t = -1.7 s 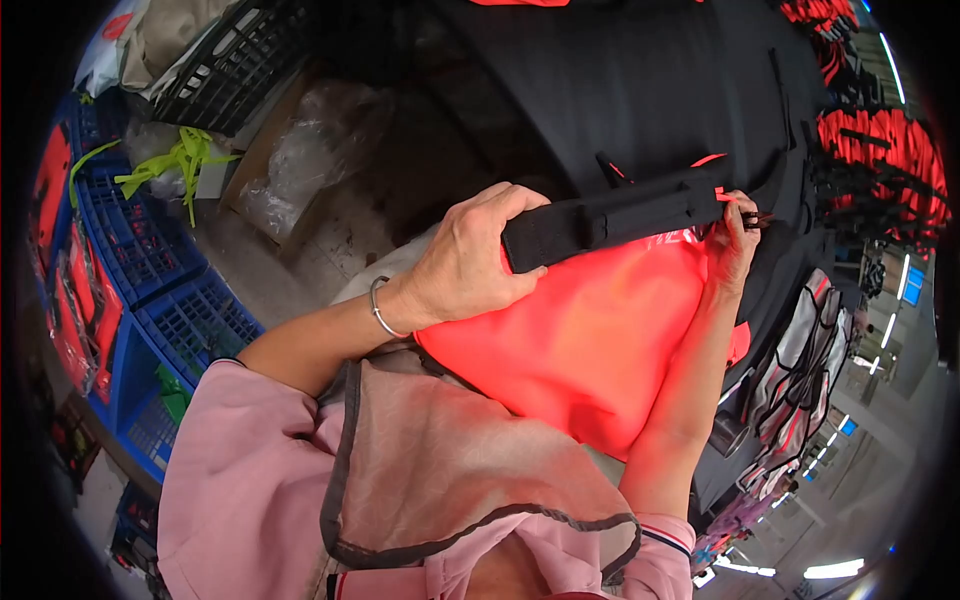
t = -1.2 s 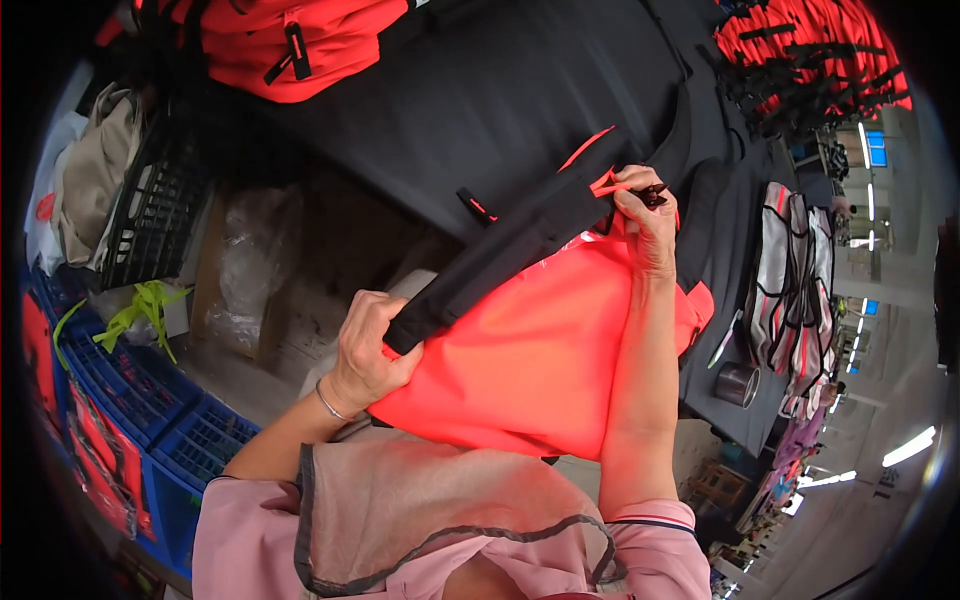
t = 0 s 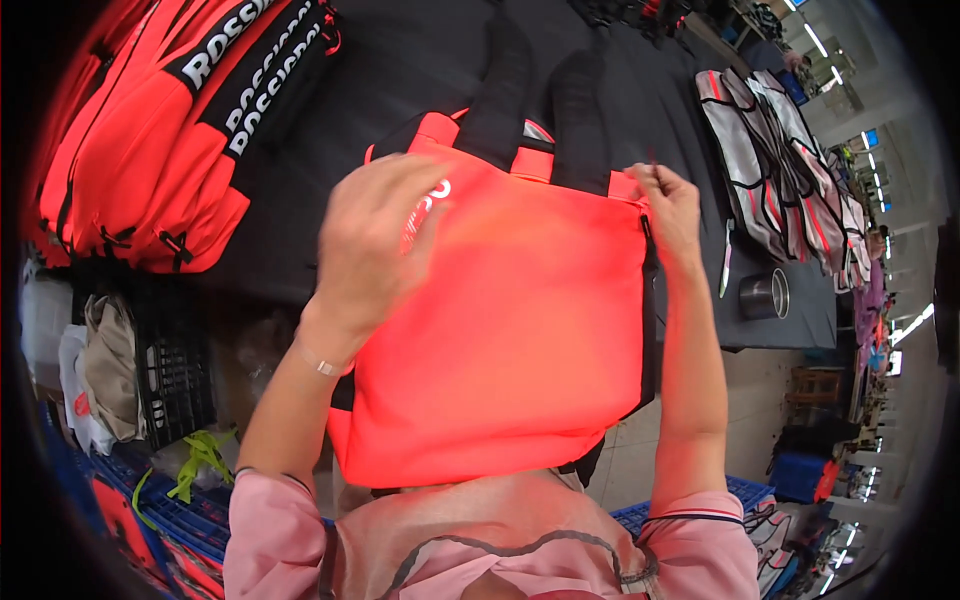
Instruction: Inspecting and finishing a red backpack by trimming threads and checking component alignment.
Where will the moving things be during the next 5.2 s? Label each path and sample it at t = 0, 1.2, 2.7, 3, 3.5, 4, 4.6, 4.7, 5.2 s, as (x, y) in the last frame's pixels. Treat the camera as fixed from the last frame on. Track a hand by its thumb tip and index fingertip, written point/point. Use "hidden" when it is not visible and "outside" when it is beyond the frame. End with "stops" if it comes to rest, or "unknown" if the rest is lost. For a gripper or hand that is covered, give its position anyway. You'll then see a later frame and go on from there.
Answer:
red backpack with black trim: (495, 315) (482, 310) (525, 291) (523, 299) (521, 297) (513, 303) (508, 334) stops
black thread snips with orange cord: (651, 171) (608, 206) (614, 371) (612, 375) (617, 377) (624, 385) (612, 407) (592, 412) (589, 409)
left hand: (427, 207)/(435, 163) outside/(469, 25) (562, 365)/(575, 347) (560, 367)/(577, 349) (558, 368)/(574, 352) (546, 389)/(566, 374) (484, 455)/(478, 424) (514, 471)/(503, 440) (518, 448)/(528, 422)
right hand: (631, 164)/(621, 172) (579, 194)/(588, 152) (605, 377)/(615, 365) (604, 380)/(615, 369) (605, 379)/(614, 372) (614, 380)/(618, 371) (585, 414)/(581, 408) (567, 413)/(567, 406) (562, 413)/(563, 412)

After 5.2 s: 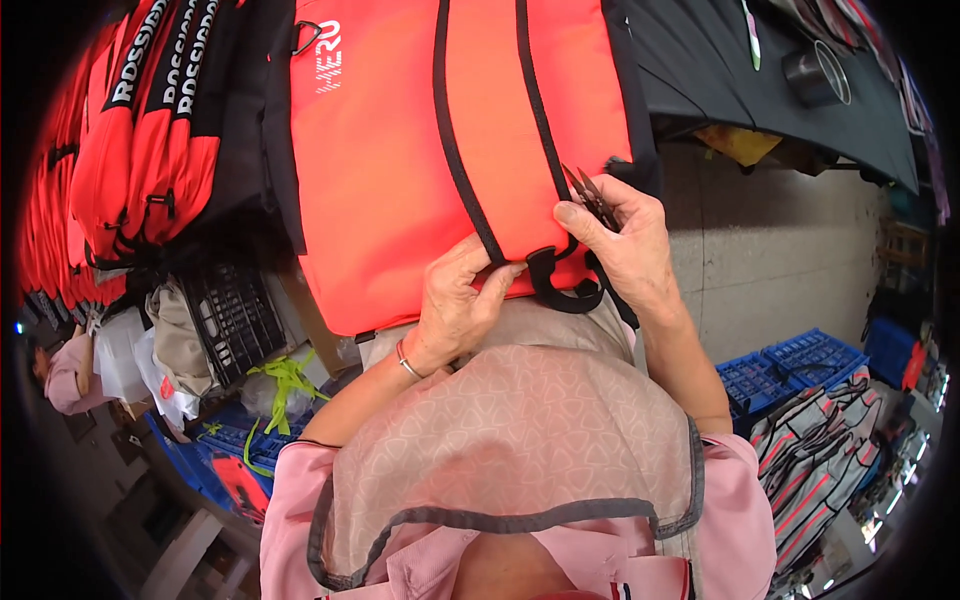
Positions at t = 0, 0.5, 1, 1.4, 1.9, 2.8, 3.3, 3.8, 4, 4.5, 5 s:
black thread snips with orange cord: (594, 201) (597, 202) (602, 201) (644, 239) (524, 124) (578, 230) (572, 274) (565, 265) (599, 263) (595, 249) (586, 241)
left hand: (521, 268)/(526, 232) (516, 261)/(527, 239) (519, 252)/(526, 224) (514, 229)/(520, 219) (516, 241)/(524, 250) (520, 188)/(536, 243) (531, 200)/(508, 258) (542, 199)/(526, 245) (553, 200)/(554, 230) (547, 195)/(563, 224) (547, 194)/(558, 225)
right hand: (554, 208)/(563, 210) (563, 208)/(576, 235) (562, 217)/(568, 199) (601, 232)/(607, 199) (506, 152)/(513, 129) (580, 250)/(590, 210) (555, 266)/(556, 248) (571, 255)/(562, 246) (584, 262)/(581, 240) (597, 264)/(607, 236) (591, 251)/(595, 231)

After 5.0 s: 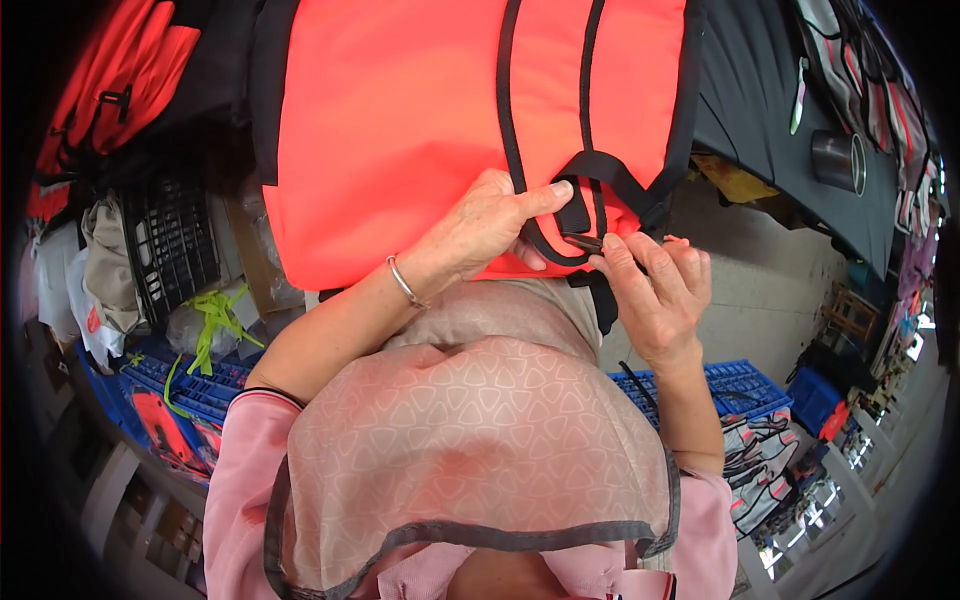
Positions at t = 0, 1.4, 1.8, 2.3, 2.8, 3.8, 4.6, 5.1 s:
red backpack with black trim: (477, 82) (478, 83) (481, 70) (489, 50) (471, 72) (467, 64) (437, 61) (471, 24)
black thread snips with orange cord: (598, 247) (601, 243) (709, 198) (703, 15) outside outside outside outside
left hand: (568, 185)/(565, 219) (564, 179)/(569, 215) (555, 228)/(555, 226) outside outside outside outside (478, 91)/(465, 43)
right hand: (599, 257)/(614, 241) (607, 262)/(627, 240) (674, 202)/(705, 168) outside/(665, 13) outside outside outside (501, 2)/(489, 24)

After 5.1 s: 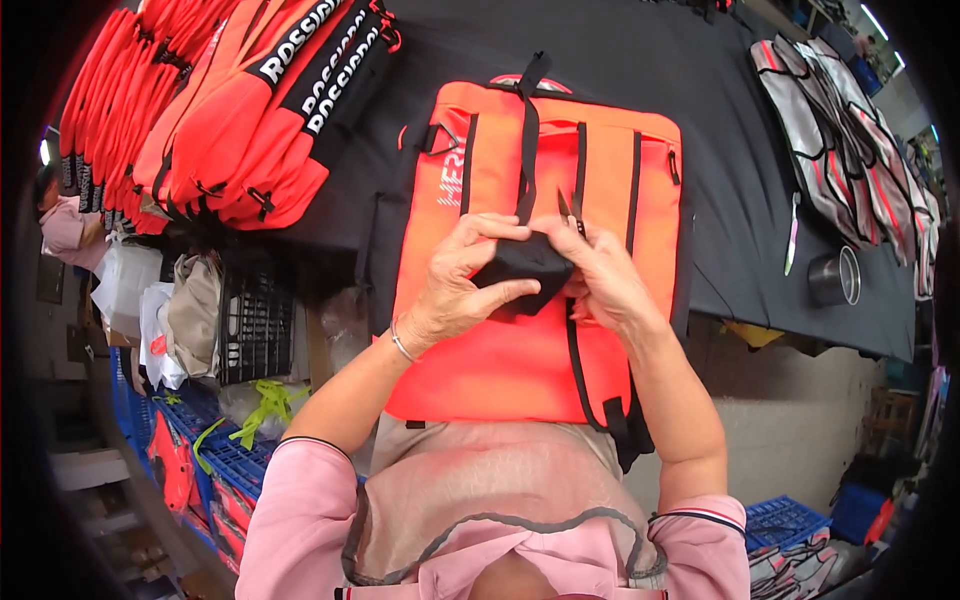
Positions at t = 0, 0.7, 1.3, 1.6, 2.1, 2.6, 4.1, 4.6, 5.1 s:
red backpack with black trim: (533, 240) (536, 245) (533, 250) (521, 274) (524, 281) (538, 267) (540, 269) (537, 266) (541, 258)
black thread snips with orange cord: (573, 220) (579, 299) (581, 306) (648, 282) (578, 347) (603, 319) (589, 375) (600, 367) (603, 345)
left hand: (535, 293)/(528, 259) (533, 302)/(535, 277) (532, 311)/(532, 287) (480, 372)/(470, 337) (496, 415)/(490, 395) (520, 380)/(529, 370) (515, 358)/(506, 368) (529, 362)/(544, 350) (544, 362)/(545, 339)
right hand: (552, 230)/(544, 241) (573, 304)/(587, 296) (578, 306)/(589, 303) (615, 278)/(640, 251) (554, 349)/(563, 341) (570, 321)/(580, 305) (590, 390)/(605, 367) (585, 378)/(599, 360) (599, 346)/(603, 335)

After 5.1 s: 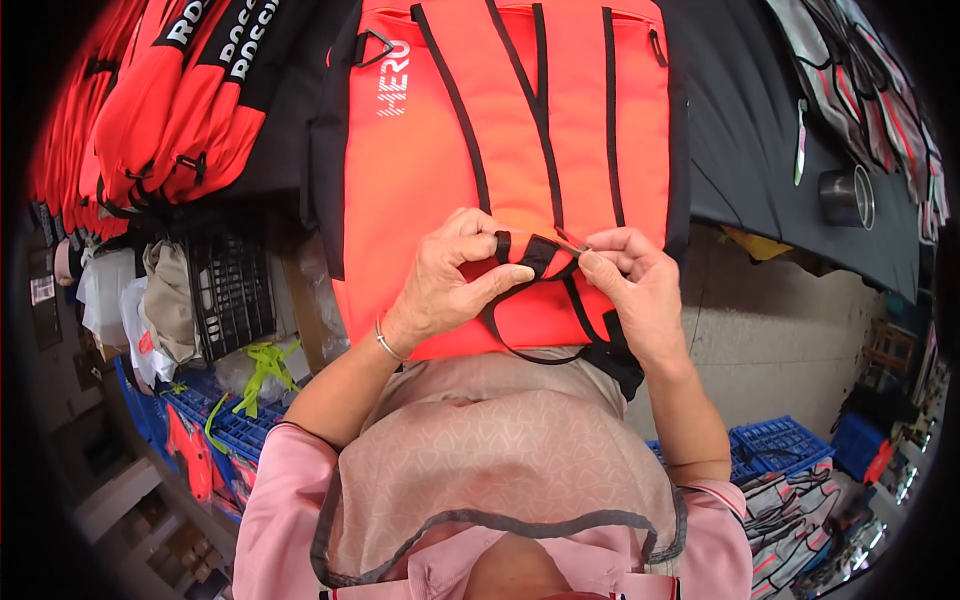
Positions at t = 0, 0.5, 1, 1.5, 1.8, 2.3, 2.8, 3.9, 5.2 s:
black thread snips with orange cord: (593, 255) (581, 252) (576, 247) (594, 287) (540, 286) (609, 294) (588, 278) (758, 292) (620, 204)
left hand: (523, 279)/(522, 252) (524, 270)/(521, 243) (524, 269)/(518, 246) (524, 254)/(525, 234) (522, 252)/(525, 235) (521, 247)/(522, 232) (526, 254)/(524, 235) (471, 319)/(425, 310) (503, 48)/(492, 5)
right hand: (587, 256)/(591, 243) (574, 264)/(599, 255) (572, 256)/(595, 248) (566, 275)/(586, 232) (557, 267)/(560, 238) (583, 273)/(597, 257) (569, 267)/(568, 256) (733, 279)/(740, 262) (611, 195)/(606, 171)

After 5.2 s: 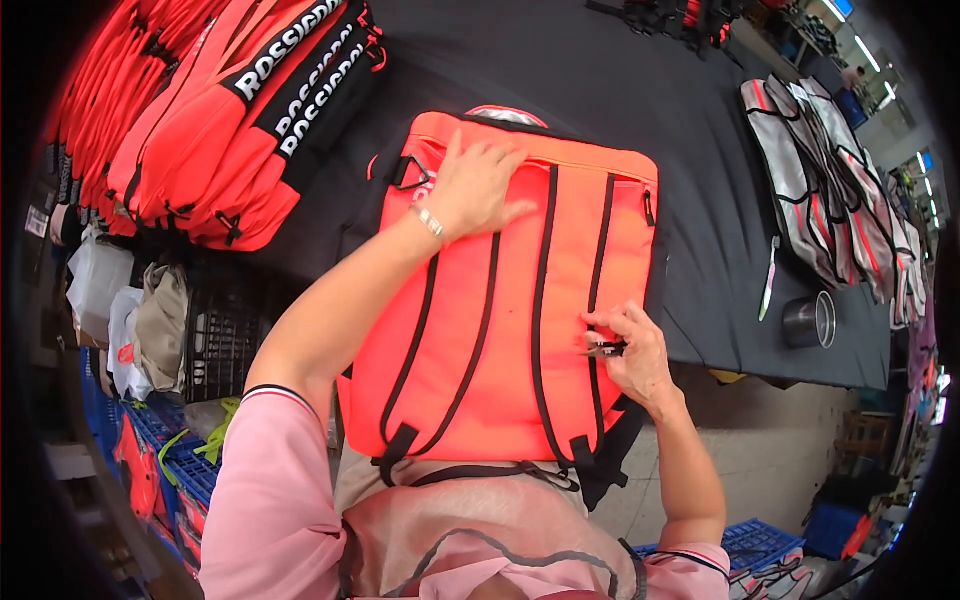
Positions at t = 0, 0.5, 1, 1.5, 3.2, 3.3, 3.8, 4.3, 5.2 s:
black thread snips with orange cord: (603, 348) (578, 146) (587, 150) (714, 189) (730, 234) (730, 234) (730, 234) hidden hidden
white and green toothbrush: (770, 279) (770, 279) (770, 279) (770, 279) (826, 354) (827, 348) (699, 236) (607, 200) (610, 199)
left hand: (526, 194)/(525, 150) (501, 250)/(510, 207) (496, 242)/(509, 199) (517, 248)/(575, 216) (518, 243)/(564, 222) (524, 237)/(559, 217) (586, 303)/(586, 235) (592, 314)/(588, 247) (565, 290)/(570, 225)
right hand: (596, 339)/(595, 317) (565, 162)/(578, 149) (572, 161)/(597, 152) (697, 192)/(707, 187) (825, 380)/(825, 378) (822, 379)/(822, 375) (731, 267)/(728, 255) (652, 211)/(652, 204) (652, 215)/(654, 209)

